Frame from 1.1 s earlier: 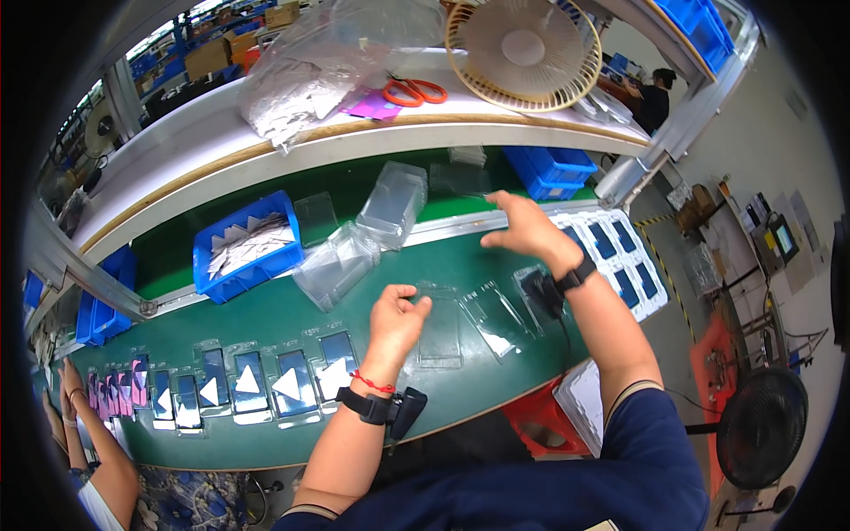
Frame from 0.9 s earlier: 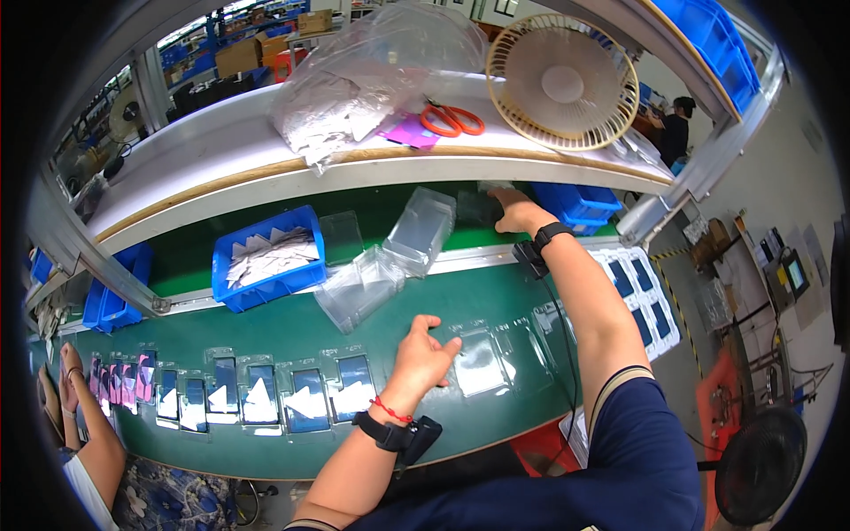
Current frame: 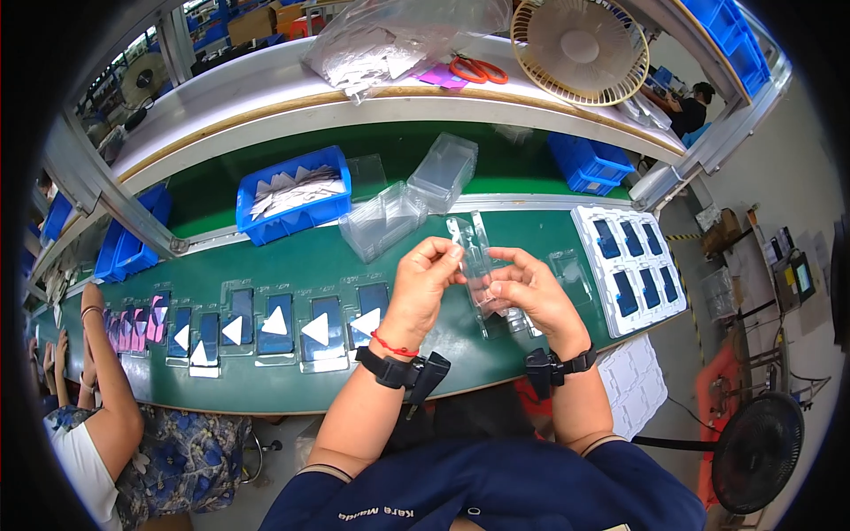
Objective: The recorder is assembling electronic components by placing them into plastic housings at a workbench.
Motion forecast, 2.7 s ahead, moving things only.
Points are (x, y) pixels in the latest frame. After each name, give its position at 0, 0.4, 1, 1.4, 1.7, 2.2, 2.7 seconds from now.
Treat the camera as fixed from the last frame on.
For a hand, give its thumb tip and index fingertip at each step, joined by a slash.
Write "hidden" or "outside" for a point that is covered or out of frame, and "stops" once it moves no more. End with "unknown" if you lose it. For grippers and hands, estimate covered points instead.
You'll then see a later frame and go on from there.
clear plastic housing: (470, 265) (422, 316) (405, 310) stops
clear plastic housing: (483, 272) (460, 294) stops
small stack of clear plastic housings: (514, 134) (514, 134) (495, 144) (485, 149) (477, 153) (454, 144) (429, 135)
left hand: (455, 251)/(457, 252) (408, 298)/(412, 300) (418, 339)/(379, 299) (418, 357)/(392, 319) (417, 350)/(402, 326) stops
right hand: (490, 289)/(490, 253) (456, 316)/(481, 288) (510, 140)/(524, 112) (486, 137)/(495, 114) (485, 174)/(486, 148) (503, 187)/(503, 154) (539, 178)/(538, 177)

